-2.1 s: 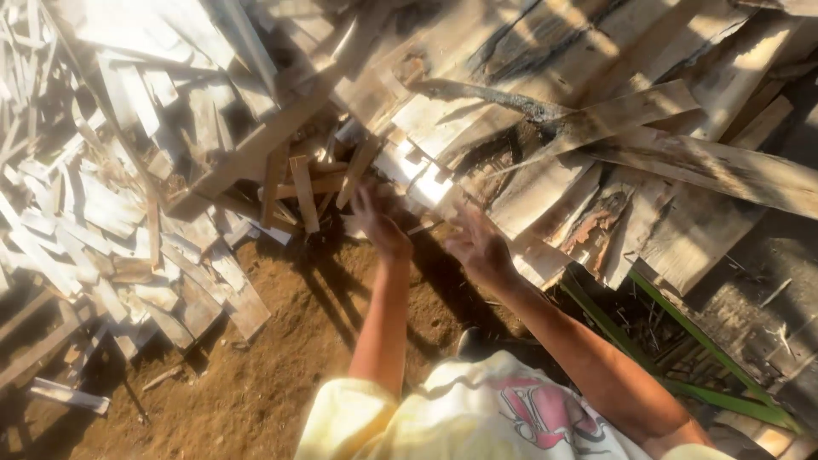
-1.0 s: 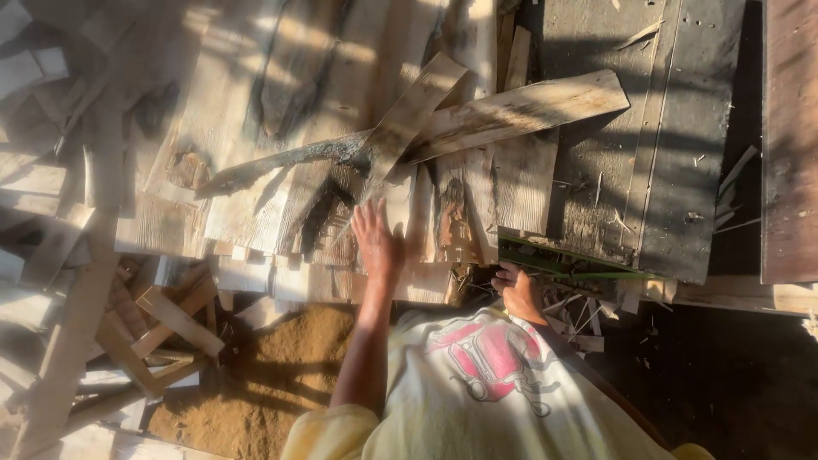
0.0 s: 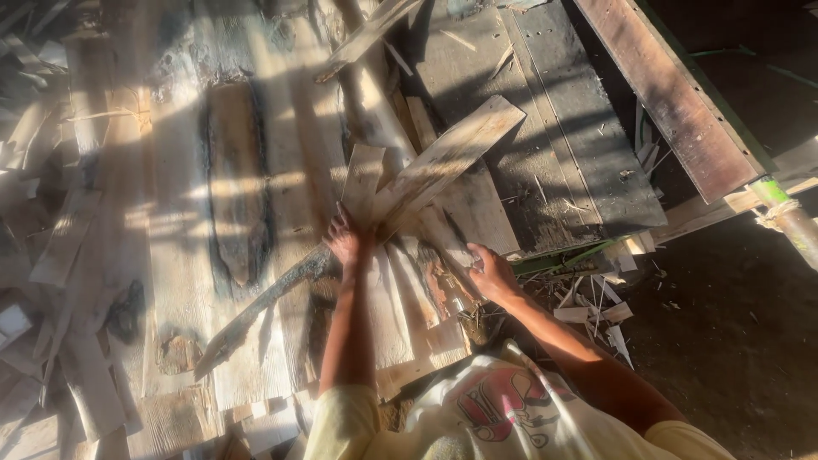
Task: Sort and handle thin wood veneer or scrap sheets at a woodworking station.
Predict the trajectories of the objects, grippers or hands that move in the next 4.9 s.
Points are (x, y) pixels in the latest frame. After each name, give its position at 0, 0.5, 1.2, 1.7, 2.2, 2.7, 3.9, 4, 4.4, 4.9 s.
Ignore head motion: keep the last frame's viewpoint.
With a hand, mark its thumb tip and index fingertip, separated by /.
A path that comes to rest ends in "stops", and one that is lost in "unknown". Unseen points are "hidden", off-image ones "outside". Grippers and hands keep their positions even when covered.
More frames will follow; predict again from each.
long veneer strip with dark streak: (428, 169) (445, 169) (488, 95) (467, 194) (493, 224) (547, 196) (565, 175) (564, 185) (608, 157) (598, 174)
short narrow veneer strip: (362, 181) (399, 209) (302, 194) stops
green cutter lever with blade: (677, 102) (677, 102) (677, 102) (677, 102) (677, 102) (733, 107) (682, 131) (689, 130) (733, 118) (736, 116)
left hand: (382, 223)/(334, 202) (400, 259)/(357, 232) (414, 169)/(377, 138) (430, 196)/(421, 188) (461, 219)/(448, 210) (543, 213)/(540, 207) (558, 195)/(552, 190) (553, 191)/(553, 191) (529, 220)/(509, 176) (505, 232)/(475, 207)
right hand: (467, 270)/(470, 244) (440, 230)/(442, 223) (516, 75)/(511, 50) (569, 164)/(583, 130) (686, 250)/(675, 240) (801, 248)/(801, 216) (704, 279)/(712, 257) (727, 281)/(731, 266) (765, 277)/(758, 269) (767, 268)/(772, 257)

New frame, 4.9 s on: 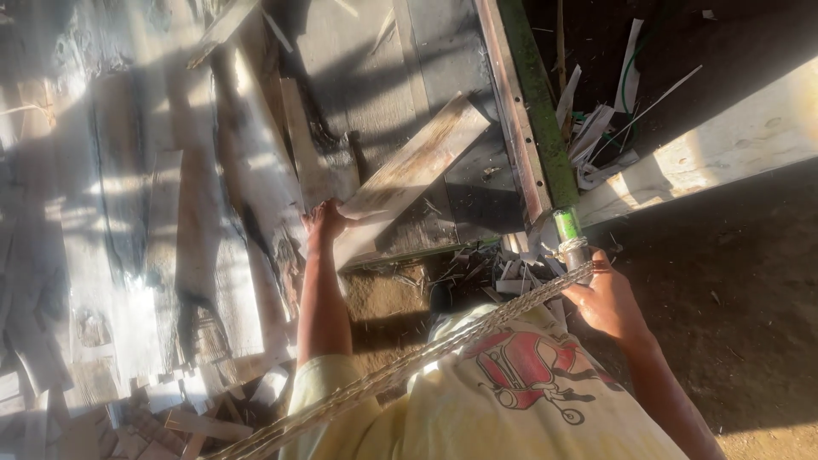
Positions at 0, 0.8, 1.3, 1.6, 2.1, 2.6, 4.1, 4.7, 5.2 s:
long veneer strip with dark streak: (403, 176) (460, 121) (475, 116) (475, 119) (461, 123) (449, 146) (426, 113) (465, 137) (480, 167)
green cutter lever with blade: (527, 109) (514, 95) (513, 107) (517, 108) (512, 119) (508, 107) (537, 98) (535, 105) (541, 107)
left hand: (364, 221)/(339, 195) (466, 167)/(446, 162) (476, 160)/(455, 153) (474, 157)/(456, 150) (454, 162)/(443, 158) (431, 194)/(430, 192) (443, 187)/(446, 204) (473, 204)/(459, 191) (468, 220)/(477, 229)
right hand: (562, 282)/(580, 267) (551, 270)/(558, 241) (540, 275)/(561, 243) (554, 277)/(552, 268) (548, 283)/(555, 260) (543, 283)/(559, 257) (564, 276)/(580, 262) (562, 276)/(580, 264) (579, 276)/(562, 254)

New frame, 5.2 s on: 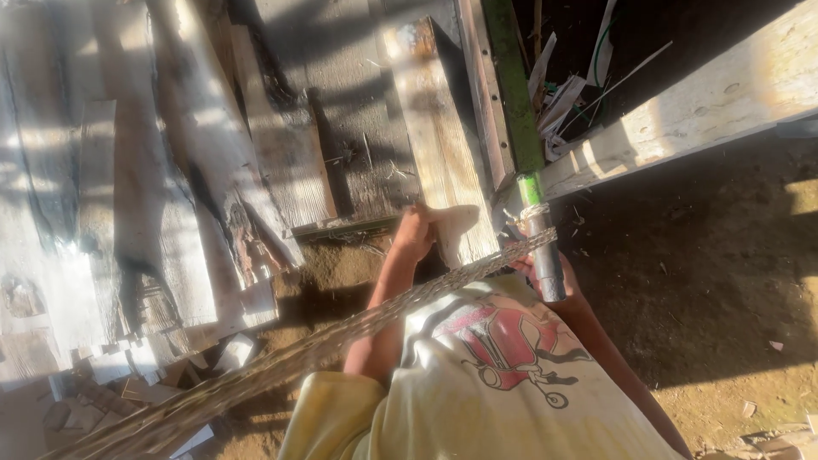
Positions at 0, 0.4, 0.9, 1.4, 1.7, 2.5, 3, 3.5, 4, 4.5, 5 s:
long veneer strip with dark streak: (441, 141) (437, 155) (423, 161) (393, 176) (350, 197) outside hidden hidden hidden hidden hidden
short narrow veneer strip: (97, 172) (97, 172) (97, 172) (97, 172) (97, 172) (97, 172) (97, 172) (97, 172) (223, 174) (263, 177) (236, 209)
left hand: (430, 197)/(440, 206) (437, 194)/(438, 183) (399, 161)/(387, 143) (350, 162)/(338, 141) (299, 204)/(289, 193) outside (283, 381)/(284, 374) (188, 332)/(160, 334) (171, 327)/(171, 331) (184, 344)/(193, 348) (64, 308)/(96, 277)
right hand: (536, 253)/(521, 231) (504, 246)/(493, 240) (502, 270)/(504, 277) (500, 261)/(497, 249) (480, 246)/(480, 227) (243, 454)/(228, 443) (339, 369)/(335, 359) (304, 314)/(304, 302) (271, 316)/(270, 305) (206, 269)/(231, 256) (213, 277)/(205, 274)

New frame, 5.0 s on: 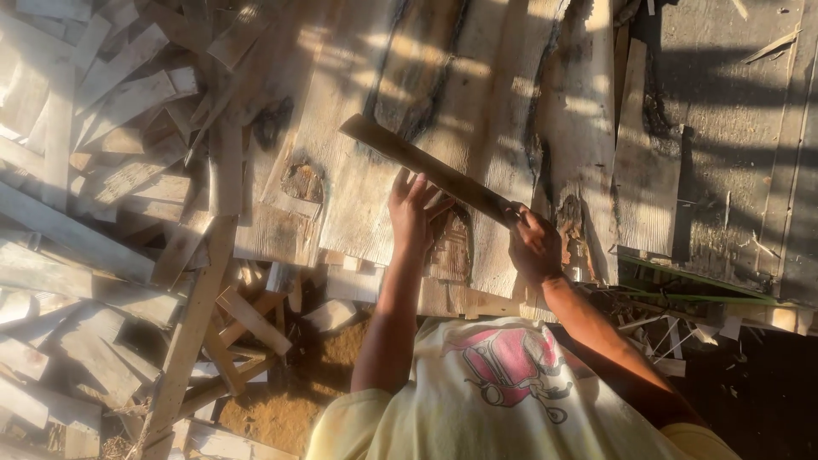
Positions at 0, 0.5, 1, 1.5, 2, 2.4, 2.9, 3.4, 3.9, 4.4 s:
short narrow veneer strip: (428, 169) (425, 195) (430, 197) (484, 210) (640, 206) (689, 209) (683, 194) (688, 198) (694, 200) (698, 201)
left hand: (417, 171)/(414, 159) (402, 192)/(399, 187) (407, 194)/(393, 185) (422, 211)/(433, 212) (605, 198)/(607, 198) (648, 189)/(648, 187) (674, 187)/(665, 187) (679, 186)/(674, 188) (682, 183)/(655, 156) (704, 209)/(688, 204)
right hand: (516, 222)/(512, 214) (512, 240)/(509, 216) (522, 243)/(513, 228) (584, 252)/(582, 231) outside outside outside outside outside outside

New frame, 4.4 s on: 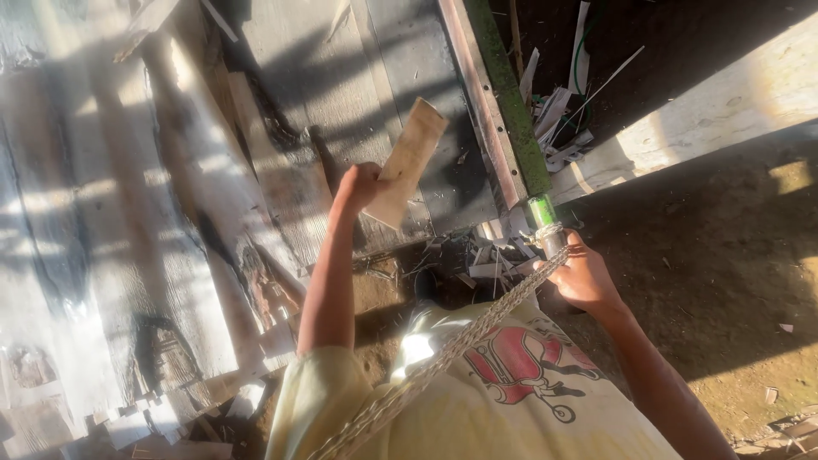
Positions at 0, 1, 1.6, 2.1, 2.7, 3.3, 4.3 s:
short narrow veneer strip: (406, 162) (452, 121) (442, 125) (372, 179) (142, 382) hidden hidden
green cutter lever with blade: (496, 102) (493, 114) (495, 117) (477, 74) hidden hidden (505, 59)
left hand: (392, 183)/(384, 182) (458, 137)/(440, 146) (449, 142)/(439, 148) (388, 228)/(389, 212) (163, 415)/(157, 389) (196, 363)/(150, 367) (168, 369)/(165, 363)
right hand: (537, 263)/(550, 238) (528, 254)/(543, 221) (517, 252)/(524, 237) (520, 247)/(535, 235) (385, 289)/(385, 280) (295, 320)/(298, 297) (338, 249)/(371, 231)

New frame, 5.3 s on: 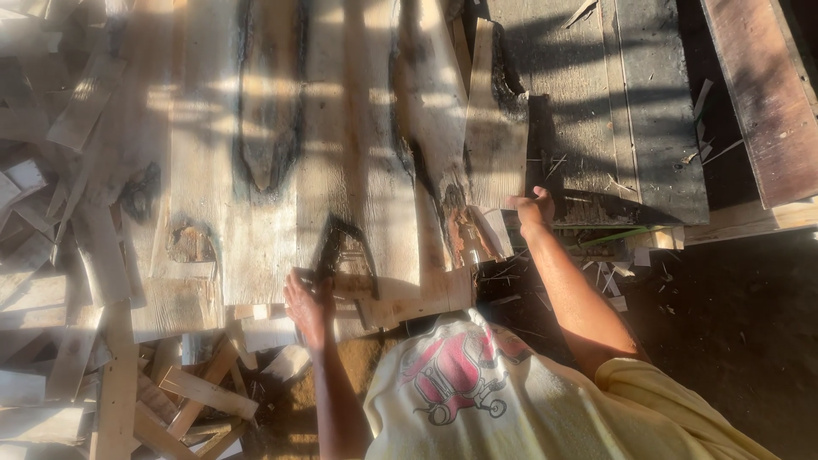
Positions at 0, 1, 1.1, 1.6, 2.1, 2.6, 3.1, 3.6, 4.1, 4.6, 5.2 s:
wide veneer sheet with bark notch: (496, 134) (459, 133) (459, 129) (443, 143) (562, 137) (688, 181) (706, 192) (697, 133) (681, 133) stops
green cutter lever with blade: (767, 96) (767, 96) (767, 96) (767, 96) (767, 96) (767, 96) (767, 96) (802, 101) (777, 131) (777, 131) (718, 149)
left hand: (326, 276)/(289, 267) (459, 219)/(455, 210) (461, 218)/(440, 201) (442, 220)/(450, 212) (564, 253)/(555, 224) (629, 262)/(623, 252) (674, 244)/(667, 232) (669, 201)/(656, 190) (659, 188)/(643, 173) (664, 186)/(648, 171) (651, 187)/(644, 173)
right hand: (509, 198)/(535, 189) (500, 232)/(503, 220) (500, 233)/(502, 219) (478, 249)/(488, 227) (586, 258)/(594, 251) (673, 287)/(674, 278) (689, 281)/(683, 268) outside (794, 275)/(802, 246) (799, 277)/(810, 244) (706, 294)/(720, 271)

